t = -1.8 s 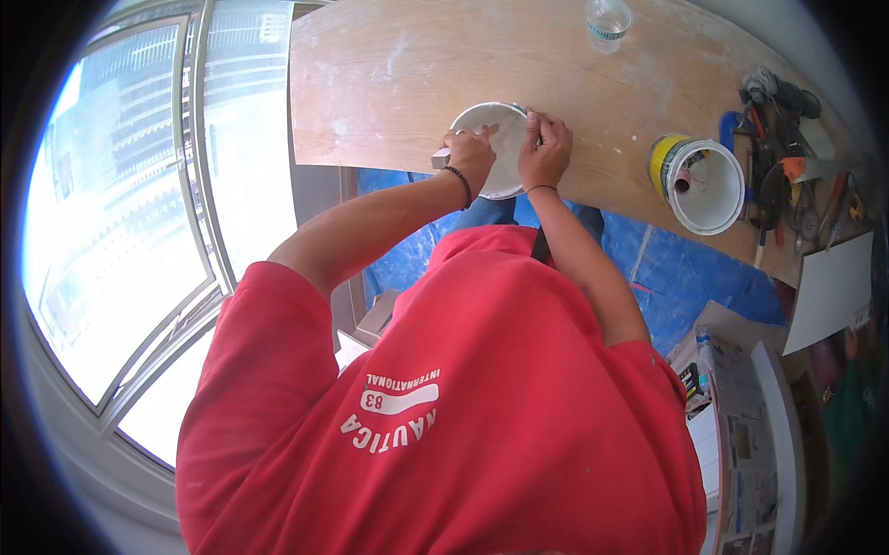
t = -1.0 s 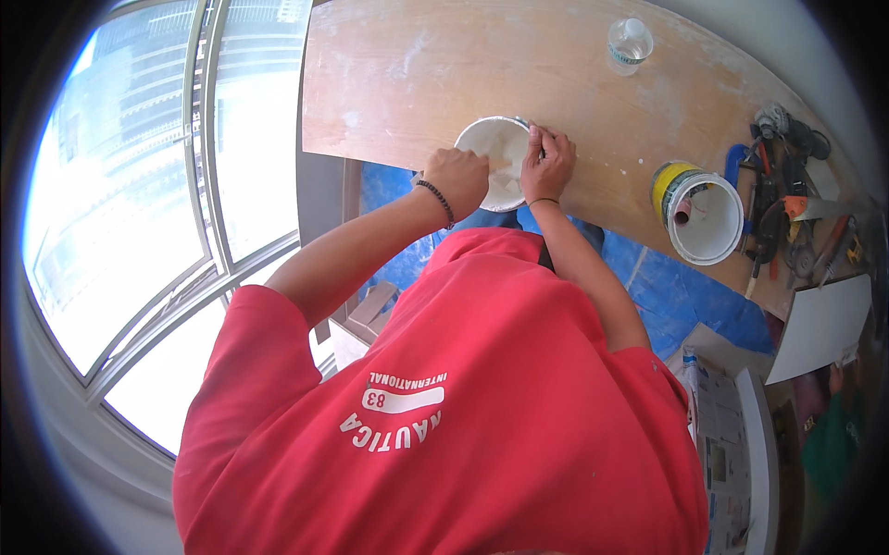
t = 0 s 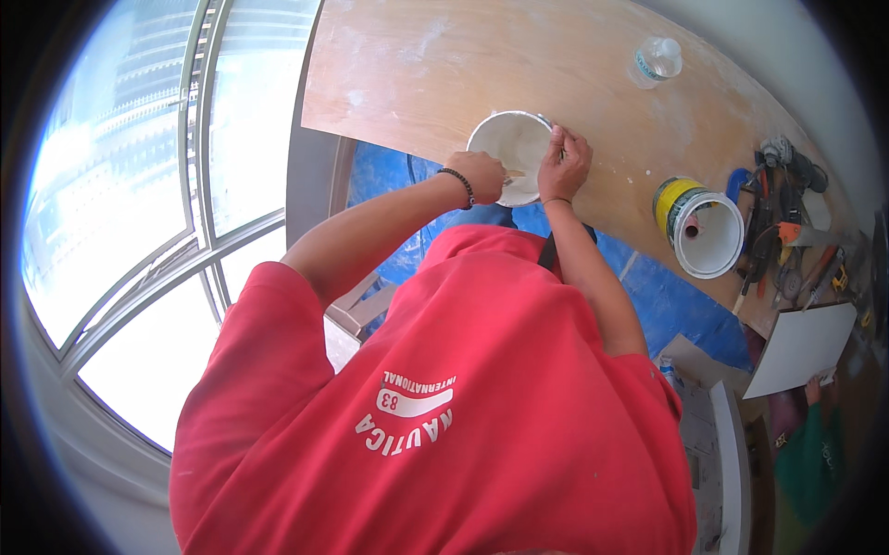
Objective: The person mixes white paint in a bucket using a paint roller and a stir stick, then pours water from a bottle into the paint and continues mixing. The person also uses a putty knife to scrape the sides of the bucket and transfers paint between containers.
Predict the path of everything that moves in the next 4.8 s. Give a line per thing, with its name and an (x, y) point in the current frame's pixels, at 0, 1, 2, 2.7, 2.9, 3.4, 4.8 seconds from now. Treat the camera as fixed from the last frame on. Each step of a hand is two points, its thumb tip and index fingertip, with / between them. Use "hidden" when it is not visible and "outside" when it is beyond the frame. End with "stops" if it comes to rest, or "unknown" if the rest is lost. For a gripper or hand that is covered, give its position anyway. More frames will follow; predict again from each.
flat wooden stir stick: (486, 176) (467, 148) (489, 158) (486, 137) (479, 161) (469, 162) (476, 137)
left hand: (486, 179)/(499, 171) (491, 164)/(492, 150) (487, 166)/(497, 160) (497, 157)/(502, 148) (482, 174)/(496, 165) (469, 167)/(475, 167) (489, 156)/(498, 149)

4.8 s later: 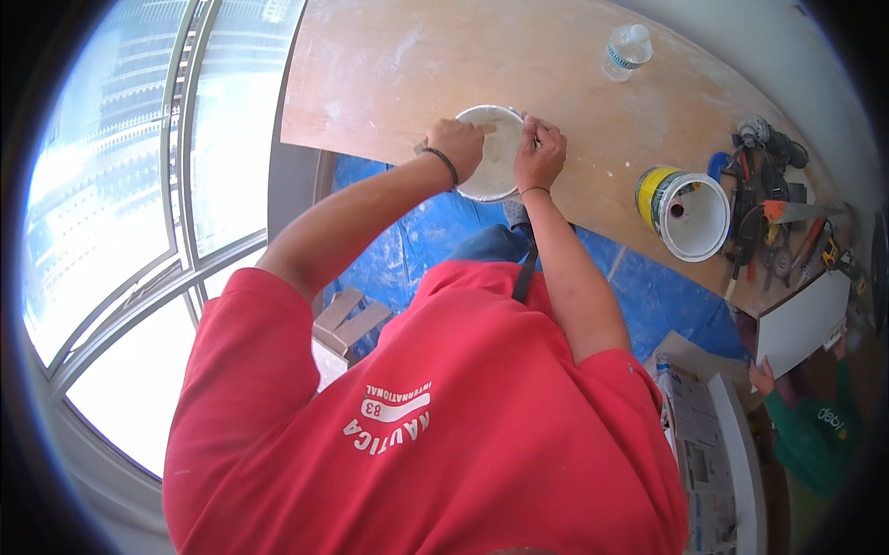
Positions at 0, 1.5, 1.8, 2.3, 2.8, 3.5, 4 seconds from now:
flat wooden stir stick: (453, 137) (456, 181) stops
gray square scraper sheets: hidden (818, 241) (794, 203) (798, 216) (772, 288) (497, 410) (572, 444)
white and yellow bucket with paint roller: (685, 212) (685, 212) (685, 212) (685, 212) (685, 212) (680, 169) (684, 170)
left hand: (466, 156)/(475, 149) (443, 245)/(452, 235) (425, 326)/(423, 316) (502, 408)/(497, 401) (566, 374)/(561, 359) (499, 404)/(499, 397) (576, 444)/(577, 439)
right hand: (527, 119)/(524, 119) (768, 313)/(764, 304) (795, 217)/(807, 236) (786, 211)/(797, 220) (768, 305)/(767, 302) (689, 177)/(688, 176) (705, 185)/(695, 185)

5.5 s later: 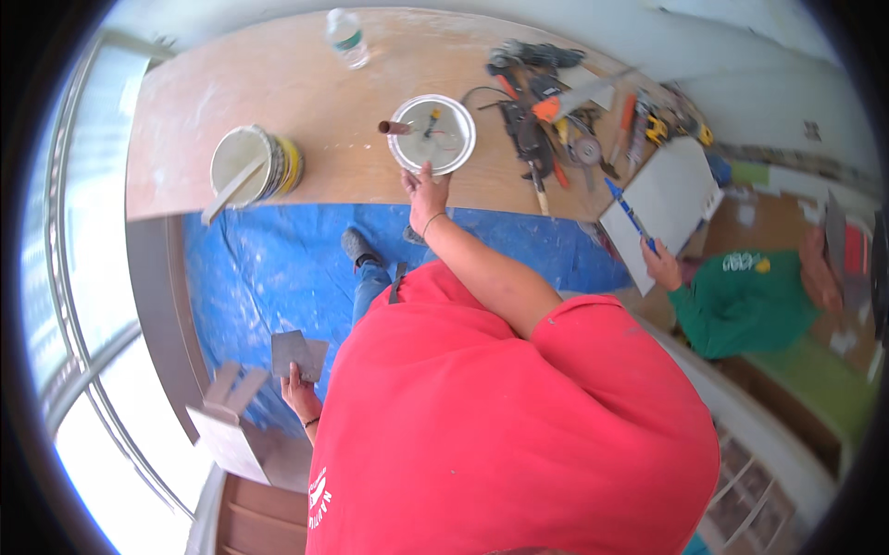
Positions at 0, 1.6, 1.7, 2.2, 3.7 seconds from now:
gray square scraper sheets: (297, 355) (397, 145) (397, 144) hidden hidden
white and yellow bucket with paint roller: (431, 136) (535, 391) (554, 393) (663, 369) (711, 363)
left hand: (291, 364)/(289, 358) (390, 164)/(386, 167) (396, 172)/(392, 182) (574, 256)/(565, 252) (739, 324)/(735, 321)
right hand: (423, 165)/(446, 159) (515, 408)/(517, 399) (530, 411)/(530, 402) (640, 378)/(639, 371) (703, 363)/(698, 362)

